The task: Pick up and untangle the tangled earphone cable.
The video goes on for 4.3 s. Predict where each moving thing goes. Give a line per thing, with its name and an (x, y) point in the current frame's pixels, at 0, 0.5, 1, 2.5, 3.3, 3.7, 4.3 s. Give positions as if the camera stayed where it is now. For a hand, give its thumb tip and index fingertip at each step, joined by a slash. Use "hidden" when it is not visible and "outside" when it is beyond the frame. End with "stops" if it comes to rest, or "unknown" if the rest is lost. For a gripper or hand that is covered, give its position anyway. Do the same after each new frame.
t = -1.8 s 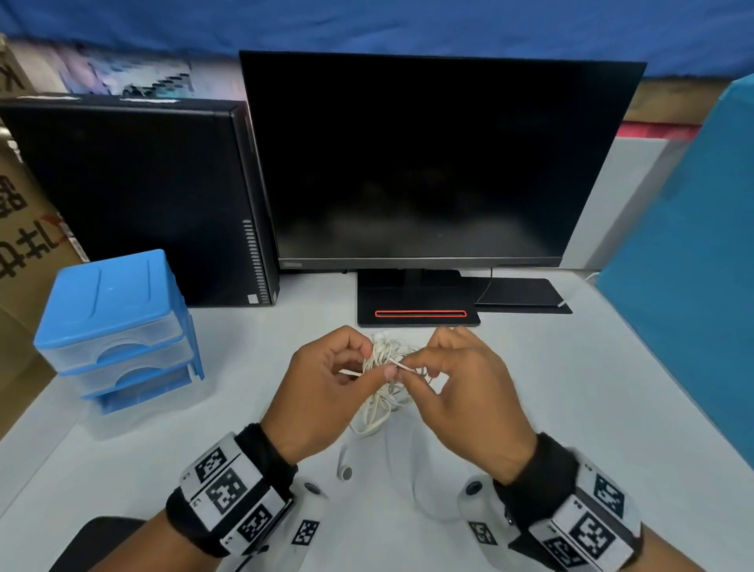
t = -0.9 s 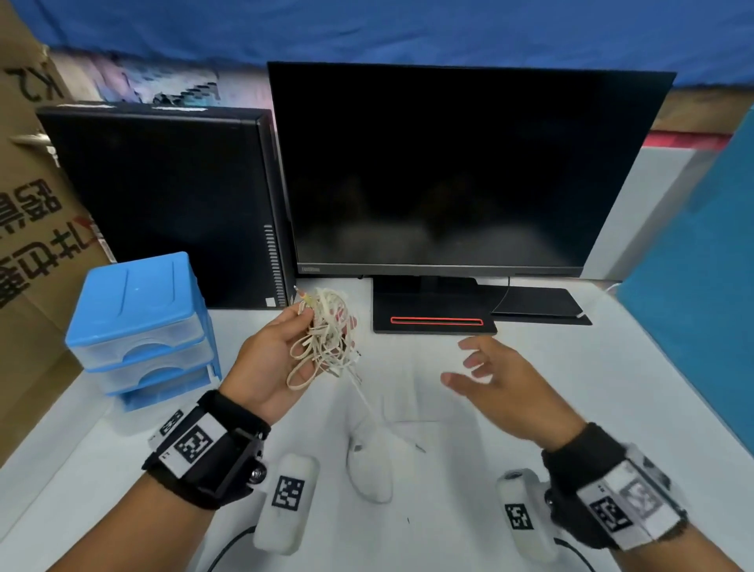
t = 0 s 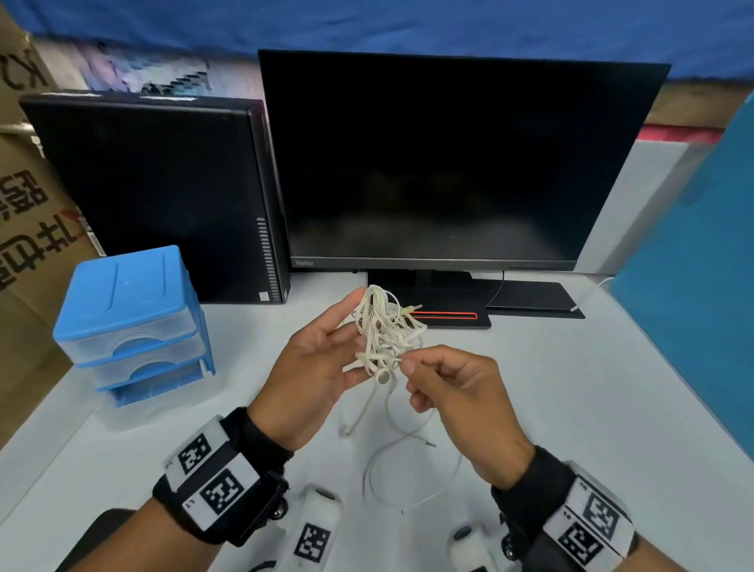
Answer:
tangled white earphone cable: (384, 331) (398, 332) (385, 332) (388, 357) (386, 351) (395, 359) (387, 355)
left hand: (364, 342)/(370, 292) (393, 359)/(370, 323) (359, 326)/(356, 334) (373, 326)/(389, 331) (355, 318)/(394, 315) (366, 332)/(405, 331) (369, 325)/(398, 313)
right hand: (406, 366)/(398, 365) (401, 382)/(384, 387) (461, 328)/(455, 343) (415, 370)/(414, 353) (404, 374)/(401, 359) (407, 373)/(404, 365) (412, 373)/(396, 377)

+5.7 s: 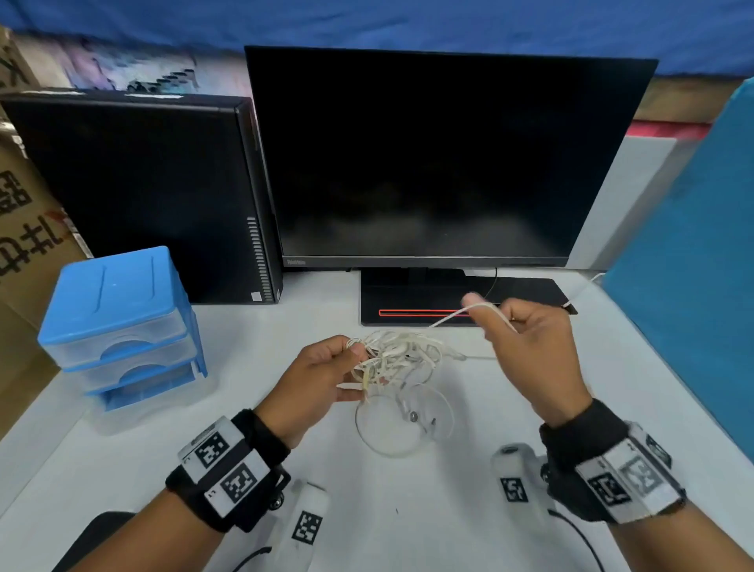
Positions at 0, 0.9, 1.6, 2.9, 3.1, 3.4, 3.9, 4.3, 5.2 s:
tangled white earphone cable: (398, 356) (341, 339) (326, 339) (355, 353) (354, 354) (334, 341) (320, 340) (350, 337) (376, 391)
left hand: (359, 346)/(369, 363) (307, 337)/(320, 340) (288, 328)/(303, 334) (321, 323)/(335, 334) (323, 324)/(337, 337) (299, 321)/(317, 321) (289, 317)/(316, 319) (319, 315)/(345, 323) (398, 383)/(394, 363)
right hand: (481, 290)/(494, 340) (508, 295)/(520, 315) (516, 294)/(527, 323) (393, 369)/(390, 372) (394, 377)/(389, 386) (483, 316)/(478, 322) (451, 352)/(459, 361) (370, 397)/(377, 390) (435, 329)/(427, 347)

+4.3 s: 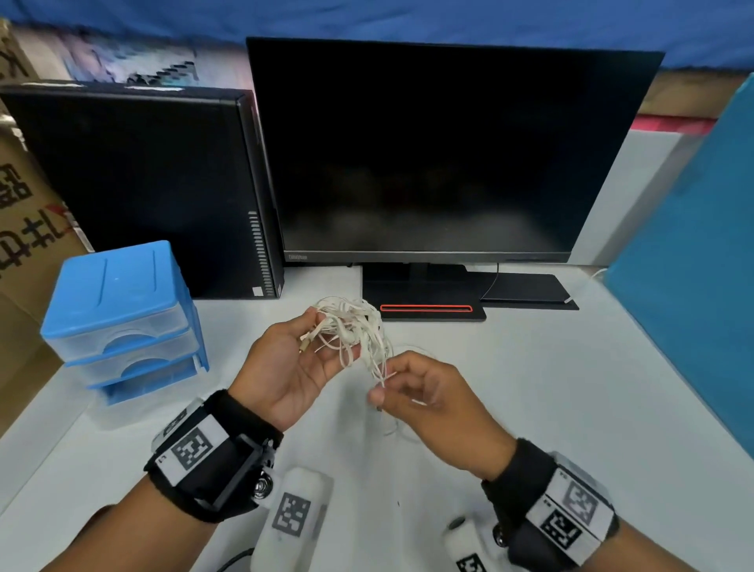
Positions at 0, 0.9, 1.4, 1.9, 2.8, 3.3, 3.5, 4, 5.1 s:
tangled white earphone cable: (352, 331) (378, 384) (363, 376) (358, 393) (380, 380) (367, 359) (372, 366) (378, 362) (380, 360)
left hand: (321, 309)/(347, 317) (401, 377)/(396, 357) (370, 336)/(368, 352) (391, 352)/(365, 337) (382, 371)/(363, 369) (368, 352)/(350, 351) (371, 353)/(359, 348) (378, 356)/(371, 344) (375, 356)/(387, 322)
right hand: (373, 391)/(379, 384) (437, 323)/(430, 341) (435, 340)/(427, 322) (411, 352)/(409, 361) (424, 340)/(418, 351) (390, 366)/(387, 376) (398, 352)/(393, 362) (414, 342)/(408, 356) (422, 349)/(420, 351)

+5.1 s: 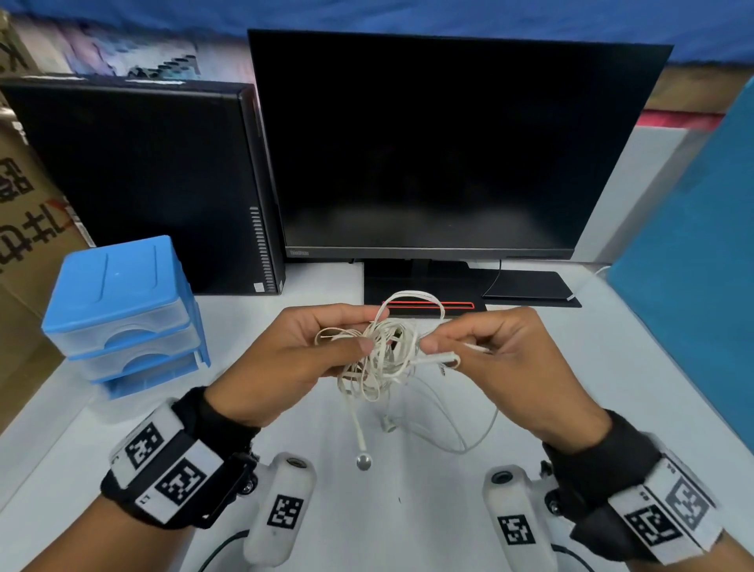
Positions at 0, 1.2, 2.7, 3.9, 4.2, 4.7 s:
tangled white earphone cable: (383, 356) (395, 367) (398, 381) (404, 394) (385, 381) (398, 399)
left hand: (377, 352)/(390, 318) (389, 371)/(398, 330) (393, 344)/(394, 322) (387, 343)/(403, 329) (386, 339)/(397, 320) (389, 338)/(403, 331)
right hand: (425, 346)/(423, 348) (407, 358)/(397, 350) (419, 340)/(423, 321) (414, 339)/(411, 342) (421, 338)/(408, 341) (410, 351)/(408, 356)

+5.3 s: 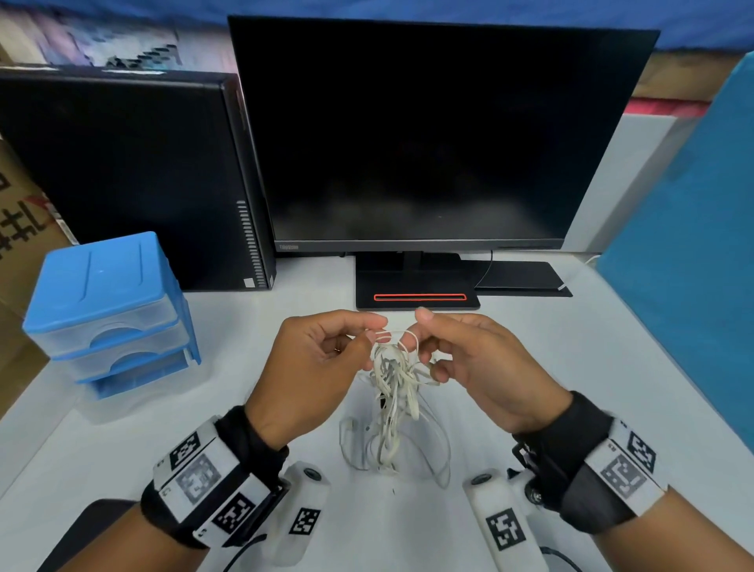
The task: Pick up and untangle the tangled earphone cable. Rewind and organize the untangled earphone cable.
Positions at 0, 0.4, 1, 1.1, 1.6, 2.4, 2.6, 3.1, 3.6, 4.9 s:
tangled white earphone cable: (395, 389) (404, 393) (393, 396) (394, 393) (474, 397) (405, 341) (393, 325) (400, 383) (342, 357) (398, 397)
left hand: (369, 334)/(388, 325) (369, 340)/(387, 328) (353, 338)/(376, 333) (348, 343)/(374, 340) (438, 342)/(443, 314) (425, 184)/(448, 192) (427, 162)/(445, 155) (391, 271)/(396, 290) outside (423, 351)/(421, 356)
right hand: (412, 320)/(410, 352) (409, 348)/(423, 354) (415, 332)/(422, 345) (433, 317)/(440, 327) (444, 307)/(421, 300) (387, 283)/(388, 291) (374, 260)/(381, 285) (432, 141)/(421, 159) (433, 265)/(438, 280) (412, 243)/(405, 263)

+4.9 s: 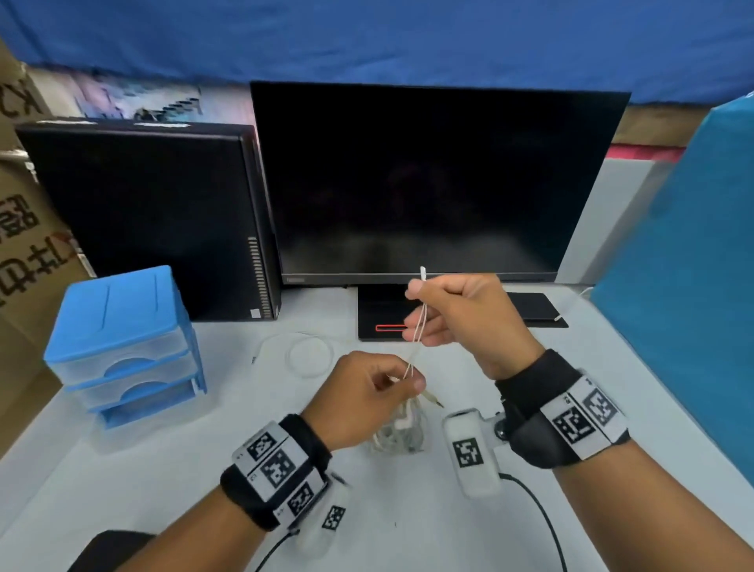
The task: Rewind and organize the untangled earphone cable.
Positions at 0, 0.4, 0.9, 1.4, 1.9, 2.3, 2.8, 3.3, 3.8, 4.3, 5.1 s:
tangled white earphone cable: (401, 427) (391, 422) (378, 430) (379, 427) (378, 433) (398, 423) (390, 426) (384, 426) (381, 441) (368, 428) (360, 420)
left hand: (424, 382)/(422, 387) (392, 356)/(409, 361) (383, 345)/(398, 344) (372, 334)/(381, 340) (372, 330)/(383, 335) (373, 333)/(383, 332) (378, 341)/(387, 339) (369, 339)/(374, 349) (386, 348)/(395, 348) (357, 330)/(368, 327) (338, 304)/(351, 297)
right hand: (413, 280)/(406, 299) (417, 337)/(394, 355) (391, 386)/(389, 376) (391, 375)/(392, 375) (393, 373)/(394, 373) (412, 365)/(410, 367) (391, 373)/(388, 373) (392, 376)/(393, 386) (381, 400)/(376, 405) (388, 377)/(379, 380) (422, 349)/(427, 377)

